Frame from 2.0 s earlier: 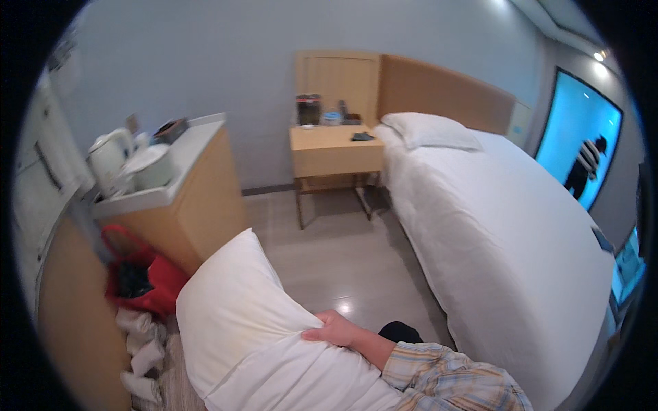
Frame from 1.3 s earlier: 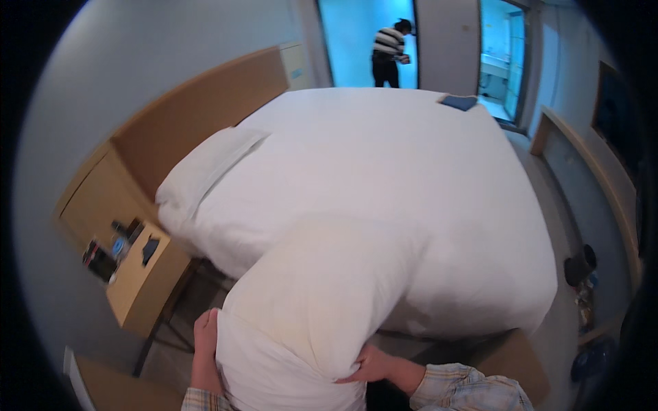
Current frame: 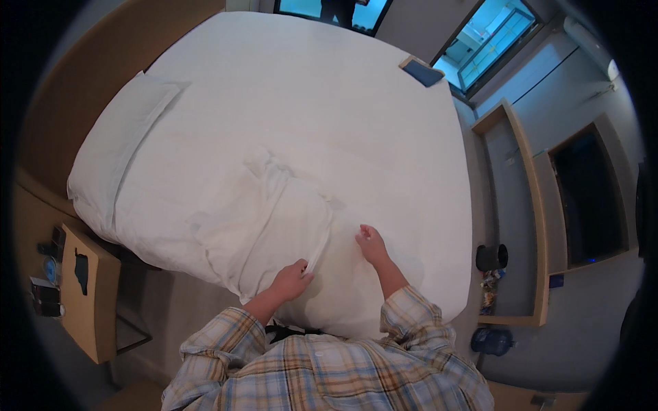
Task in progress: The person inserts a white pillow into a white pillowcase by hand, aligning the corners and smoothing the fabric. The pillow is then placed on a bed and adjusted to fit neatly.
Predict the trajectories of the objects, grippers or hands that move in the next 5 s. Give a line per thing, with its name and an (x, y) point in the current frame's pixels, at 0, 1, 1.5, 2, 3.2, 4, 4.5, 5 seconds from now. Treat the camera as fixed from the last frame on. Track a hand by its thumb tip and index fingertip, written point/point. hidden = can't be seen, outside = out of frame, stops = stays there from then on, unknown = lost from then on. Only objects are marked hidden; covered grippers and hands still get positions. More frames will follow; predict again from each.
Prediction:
off-white pillow: (303, 252) (318, 248) (311, 258) (303, 260) (297, 257) (291, 257) stops
white pillowcase: (269, 228) (287, 231) (283, 245) (280, 247) (269, 244) (264, 247) stops
left hand: (310, 275)/(305, 267) (330, 284)/(329, 272) (329, 311)/(330, 305) (299, 315)/(298, 310) (245, 295)/(242, 291) (265, 300)/(248, 296) (264, 286)/(252, 280) (258, 281)/(252, 280)
right hand: (354, 235)/(360, 227) (354, 237)/(345, 222) (355, 249)/(348, 248) (355, 245)/(347, 246) (314, 201)/(318, 203) (303, 215)/(295, 215) (283, 209)/(274, 210) (289, 217)/(285, 218)

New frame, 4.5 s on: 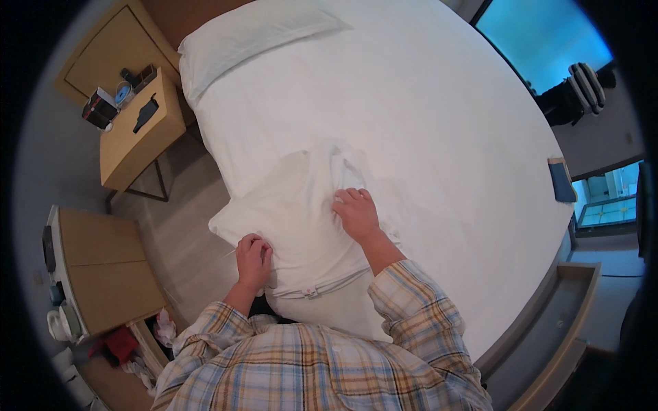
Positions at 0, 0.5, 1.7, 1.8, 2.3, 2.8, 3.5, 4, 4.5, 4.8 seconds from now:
off-white pillow: (314, 252) (313, 250) (330, 250) (326, 245) (320, 243) (328, 246) (332, 250) (327, 247) (334, 253) (325, 246)
white pillowcase: (300, 226) (299, 224) (313, 216) (310, 215) (318, 215) (315, 216) (312, 215) (313, 210) (318, 216) (313, 215)
left hand: (270, 256)/(264, 242) (269, 248)/(265, 242) (254, 252)/(254, 246) (249, 250)/(249, 244) (246, 248)/(248, 243) (267, 260)/(267, 249) (304, 289)/(304, 283) (311, 264)/(311, 253) (315, 281)/(315, 274) (270, 262)/(272, 255)
right hand: (343, 210)/(334, 204) (343, 221)/(338, 219) (372, 233)/(365, 226) (372, 218)/(365, 211) (377, 221)/(376, 225) (363, 236)/(366, 229) (357, 251)/(361, 252) (366, 209)/(370, 211) (378, 238)/(383, 239) (377, 227)/(377, 221)

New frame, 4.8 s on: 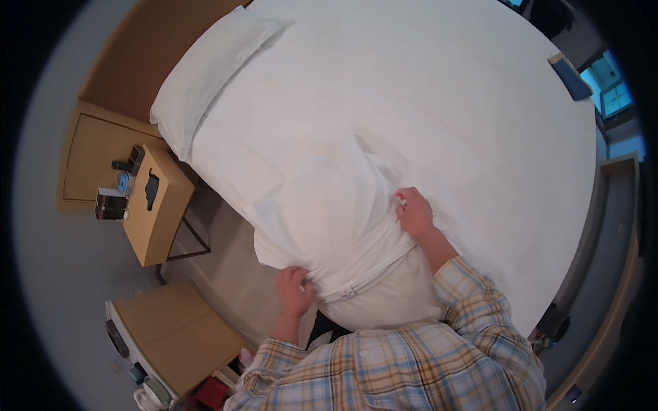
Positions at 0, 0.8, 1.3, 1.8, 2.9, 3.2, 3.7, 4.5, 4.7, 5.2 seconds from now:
off-white pillow: (355, 247) (375, 254) (409, 253) (414, 260) (430, 265) (429, 255) (436, 260) (417, 249) (421, 246) (420, 242)
white pillowcase: (331, 221) (337, 223) (374, 223) (372, 225) (377, 236) (379, 232) (401, 243) (392, 241) (402, 239) (395, 242)
left hand: (309, 281)/(308, 274) (325, 302)/(316, 288) (394, 318)/(401, 308) (380, 320)/(387, 302) (387, 323)/(389, 319) (386, 327)/(391, 323) (404, 281)/(401, 269) (401, 308)/(403, 297) (378, 292)/(374, 274) (367, 269)/(360, 254)
right hand: (401, 207)/(398, 201) (404, 226)/(417, 220) (458, 218)/(463, 211) (448, 233)/(441, 226) (425, 270)/(426, 265) (434, 232)/(446, 223) (464, 298)/(464, 290) (463, 263)/(458, 266) (463, 266)/(457, 266) (439, 272)/(440, 258)

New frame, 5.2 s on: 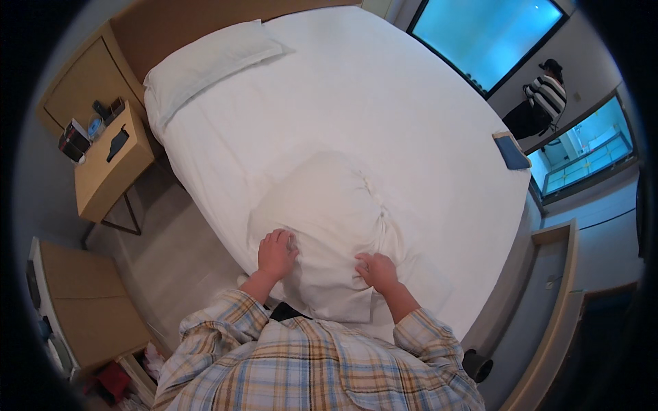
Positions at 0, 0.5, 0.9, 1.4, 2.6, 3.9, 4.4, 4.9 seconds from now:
off-white pillow: (344, 238) (345, 234) (344, 234) (336, 235) (315, 236) (301, 238) (312, 233) (326, 239)
white pillowcase: (324, 234) (325, 229) (325, 230) (319, 229) (300, 235) (289, 238) (294, 231) (309, 236)
left hand: (295, 253)/(292, 237) (294, 238)/(292, 228) (318, 267)/(315, 268) (309, 271)/(306, 269) (242, 263)/(246, 266) (270, 281)/(266, 271) (285, 275)/(281, 270) (291, 293)/(289, 290)
right hand: (359, 270)/(361, 259) (355, 249)/(355, 246) (345, 249)/(346, 240) (336, 256)/(345, 259) (286, 250)/(293, 245) (298, 284)/(299, 280) (328, 222)/(318, 217) (351, 235)/(349, 236)

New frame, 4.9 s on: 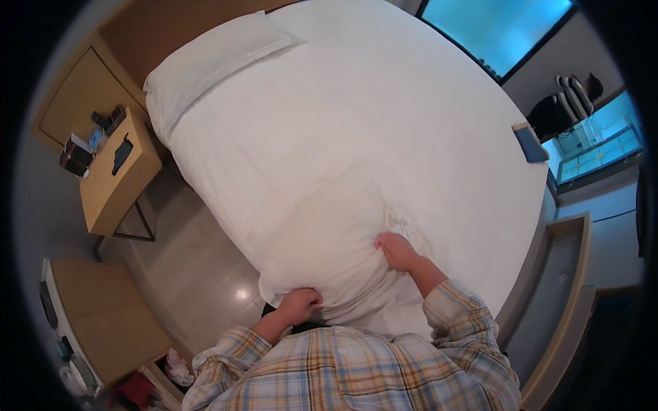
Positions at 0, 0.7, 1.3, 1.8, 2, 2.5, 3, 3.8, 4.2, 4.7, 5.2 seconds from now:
off-white pillow: (355, 252) (349, 250) (347, 242) (356, 247) (359, 251) (366, 258) (375, 267) (384, 280) (381, 284) (378, 278) (377, 278)
white pillowcase: (337, 249) (334, 249) (333, 239) (337, 241) (337, 244) (343, 249) (351, 251) (360, 258) (364, 273) stops
left hand: (320, 308)/(318, 304) (323, 305)/(322, 302) (324, 315)/(322, 312) (302, 278)/(291, 261) (301, 271)/(296, 266) (307, 266)/(306, 260) (315, 256)/(316, 245) (327, 272)/(348, 252) (325, 273)/(347, 254) (286, 275)/(312, 263) (289, 244)/(296, 241)
right hand: (381, 247)/(378, 247) (362, 237)/(362, 233) (289, 277)/(280, 265) (323, 266)/(311, 254) (334, 260)/(324, 245) (366, 238)/(371, 238) (390, 268)/(402, 262) (372, 311)/(378, 309) (402, 340)/(405, 343) (339, 327)/(346, 325) (372, 342)/(374, 342)

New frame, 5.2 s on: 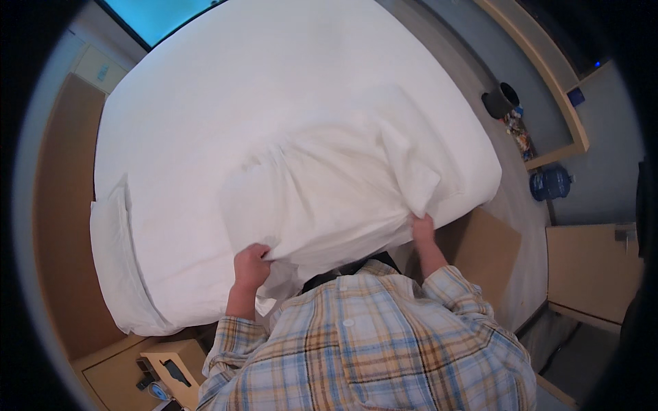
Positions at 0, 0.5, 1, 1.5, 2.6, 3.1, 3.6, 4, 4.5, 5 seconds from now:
off-white pillow: (339, 187) (337, 187) (323, 183) (335, 188) (339, 179) (334, 182) (328, 186) (333, 184) (336, 183) (343, 181)
white pillowcase: (327, 195) (321, 201) (314, 198) (329, 195) (335, 185) (328, 187) (326, 187) (333, 184) (336, 183) (343, 181)
left hand: (270, 259)/(269, 252) (297, 278)/(298, 276) (306, 284)/(305, 281) (294, 273)/(298, 267) (274, 199)/(267, 185) (269, 210)/(267, 210) (264, 219)/(260, 220) (272, 216)/(267, 206) (291, 227)/(281, 207) (305, 234)/(293, 210)
right hand: (410, 213)/(412, 211) (383, 168)/(391, 148) (374, 120)/(384, 115) (425, 141)/(435, 137) (403, 173)/(406, 166) (354, 130)/(358, 118) (393, 100)/(398, 101) (394, 124)/(396, 119) (393, 179)/(398, 159) (436, 178)/(439, 180)

